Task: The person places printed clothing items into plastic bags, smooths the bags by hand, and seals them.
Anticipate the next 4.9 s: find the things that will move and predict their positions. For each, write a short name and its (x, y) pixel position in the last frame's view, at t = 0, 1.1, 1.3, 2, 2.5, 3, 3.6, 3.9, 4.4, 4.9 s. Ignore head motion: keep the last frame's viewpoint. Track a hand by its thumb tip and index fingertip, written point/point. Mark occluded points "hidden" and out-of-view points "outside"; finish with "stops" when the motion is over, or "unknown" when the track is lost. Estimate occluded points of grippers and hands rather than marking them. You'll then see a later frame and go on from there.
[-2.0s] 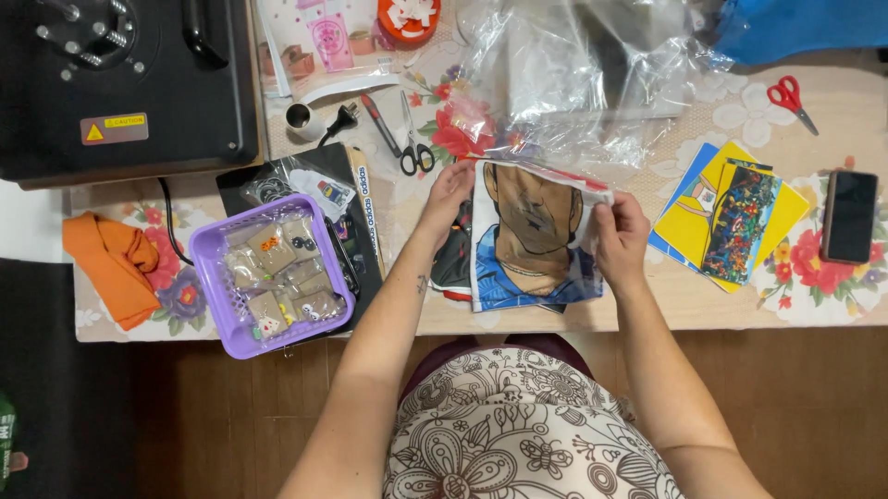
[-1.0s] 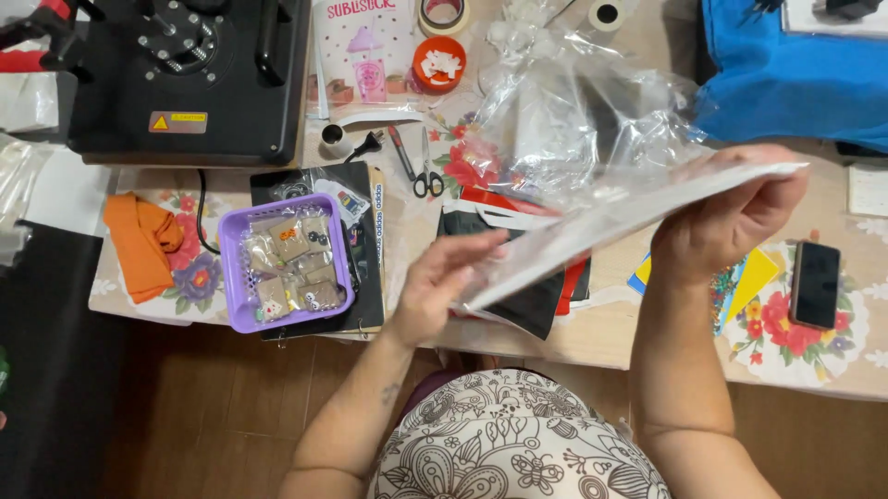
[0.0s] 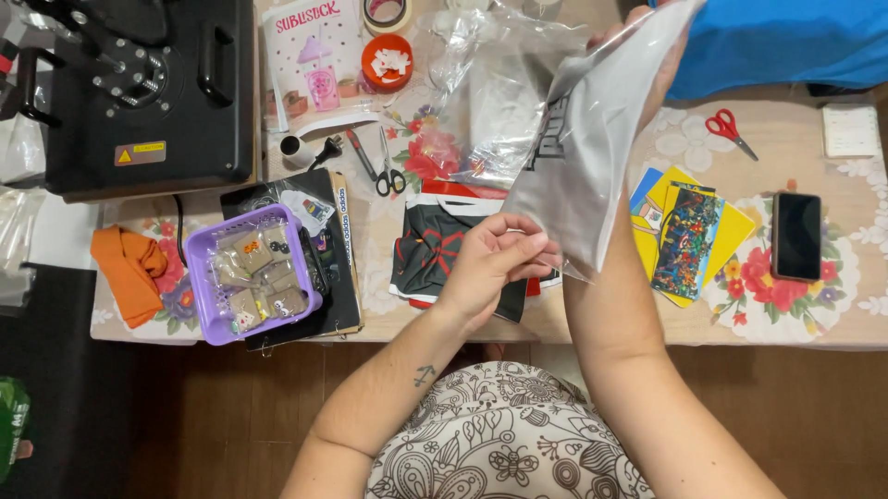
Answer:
white printed garment in clear plastic bag: (590, 146) (585, 158) (559, 154) (475, 185) (470, 198) (476, 212) (475, 225) (478, 230) stops
left hand: (540, 240)/(536, 231) (462, 282)/(432, 197) (463, 230)/(453, 200) (437, 266)/(447, 253) (477, 275)/(479, 255) (457, 319)/(456, 321) (510, 332)/(517, 314) (515, 313)/(501, 291) (489, 273)/(492, 260) (500, 285)/(498, 283)
right hand: (673, 25)/(659, 10) (702, 58)/(683, 48) (645, 48)/(632, 50) (565, 211)/(557, 208) (522, 246)/(506, 223) (549, 295)/(550, 295) (524, 315)/(535, 312) (524, 307)/(536, 307) (528, 316)/(539, 316) (531, 320)/(541, 319)

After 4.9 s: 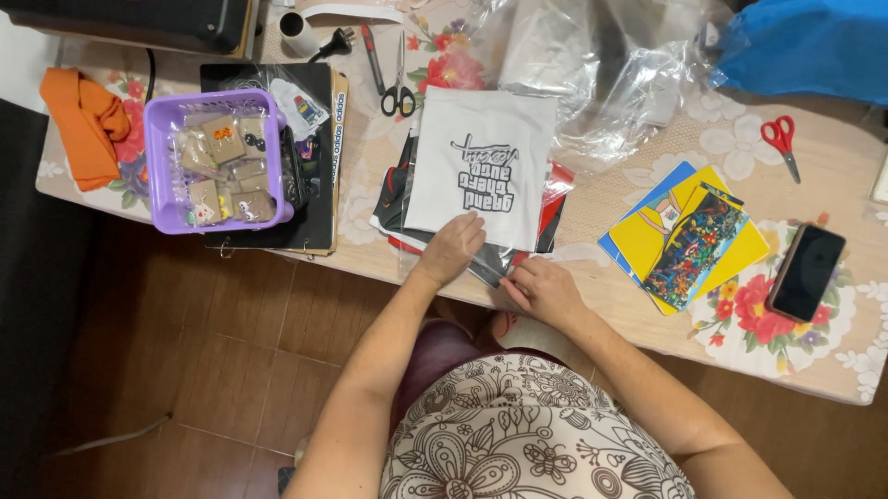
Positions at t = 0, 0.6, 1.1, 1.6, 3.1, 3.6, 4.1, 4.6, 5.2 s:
white printed garment in clear plastic bag: (481, 172) (468, 175) (462, 170) (460, 168) (469, 164) (472, 168) (473, 167) (471, 168) (463, 171)
left hand: (484, 237)/(482, 235) (411, 208)/(397, 186) (398, 207)/(385, 188) (385, 212)/(389, 207) (482, 146)/(472, 113) (495, 123)/(469, 83) (516, 144)/(499, 98) (513, 142)/(496, 96) (406, 266)/(404, 228)
right hand: (505, 281)/(516, 283) (539, 168)/(547, 174) (539, 124)/(551, 134) (543, 115)/(550, 120) (549, 115)/(550, 120) (562, 127)/(560, 128) (556, 117)/(554, 119) (557, 121)/(559, 120) (469, 224)/(478, 185)

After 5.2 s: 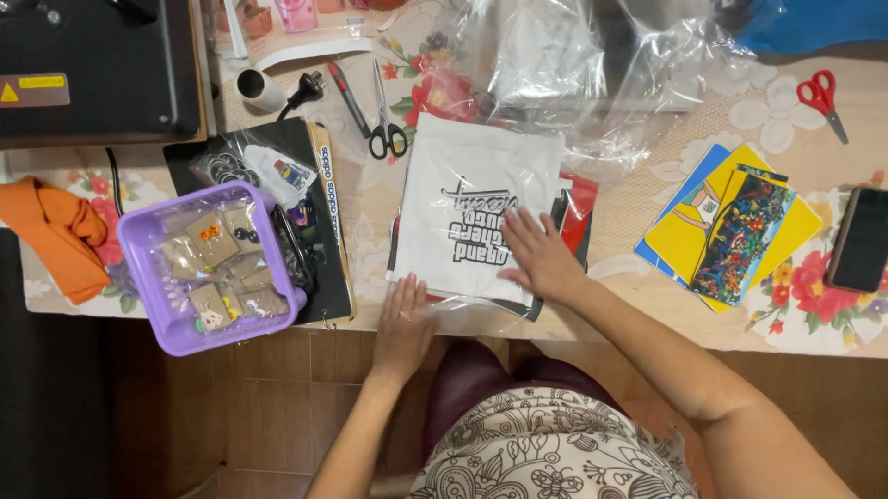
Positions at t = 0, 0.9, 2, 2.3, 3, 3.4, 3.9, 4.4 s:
white printed garment in clear plastic bag: (479, 212) (484, 219) (498, 215) (496, 214) (497, 213) (531, 215) (562, 243) (614, 164)
left hand: (437, 323)/(427, 285) (407, 301)/(416, 278) (433, 289)/(428, 287) (446, 308)/(443, 296) (416, 272)/(415, 268) (258, 188)/(275, 142) (205, 187)/(252, 172) (430, 212)/(400, 166)
right hand: (499, 274)/(499, 227) (536, 313)/(523, 302) (585, 272)/(581, 277) (583, 286)/(578, 282) (593, 241)/(594, 234) (887, 68)/(857, 43) outside unknown

